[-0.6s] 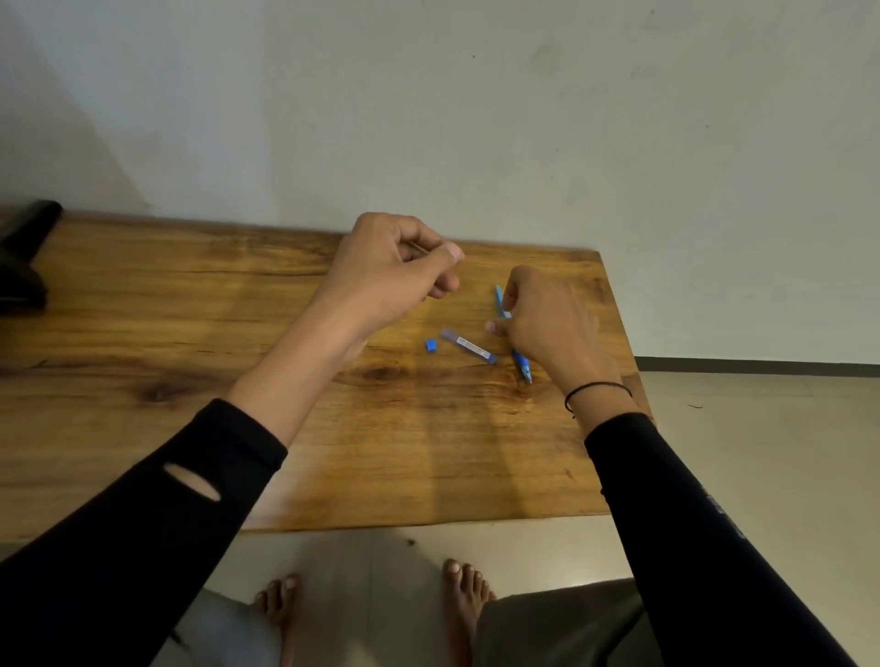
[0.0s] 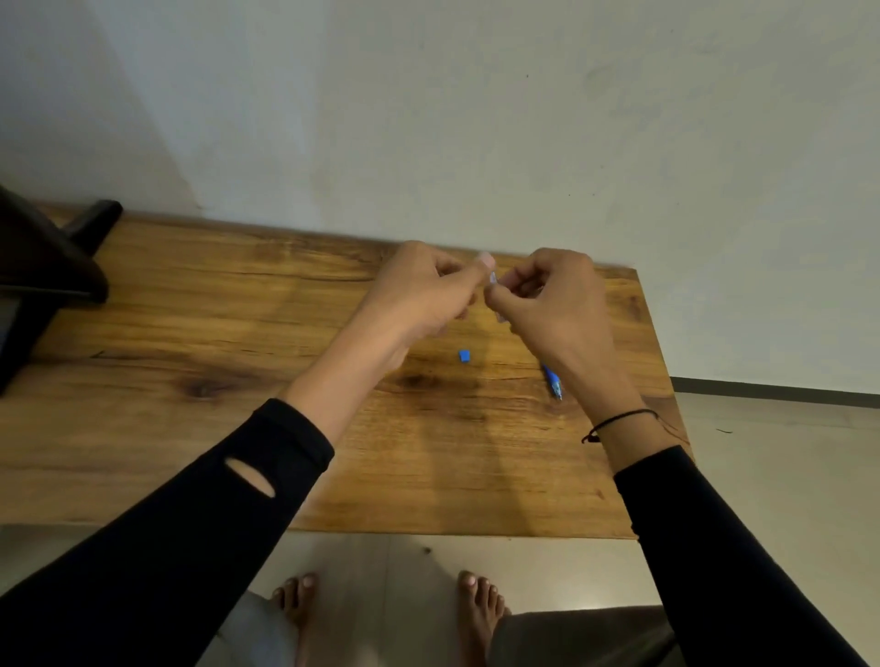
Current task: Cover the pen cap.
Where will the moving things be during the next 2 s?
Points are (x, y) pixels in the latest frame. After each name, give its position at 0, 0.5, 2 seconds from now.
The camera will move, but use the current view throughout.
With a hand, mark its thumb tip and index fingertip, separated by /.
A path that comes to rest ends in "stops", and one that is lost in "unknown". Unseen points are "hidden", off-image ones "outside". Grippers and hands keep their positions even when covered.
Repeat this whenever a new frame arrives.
clear purple pencil lead tube: (495, 292) (440, 245) (470, 314)
small blue cap: (465, 356) (464, 352) (485, 283)
left hand: (487, 252)/(489, 286) (437, 234)/(456, 257) (478, 298)/(487, 314)
right hand: (483, 283)/(498, 292) (475, 355)/(460, 346) (491, 298)/(492, 282)

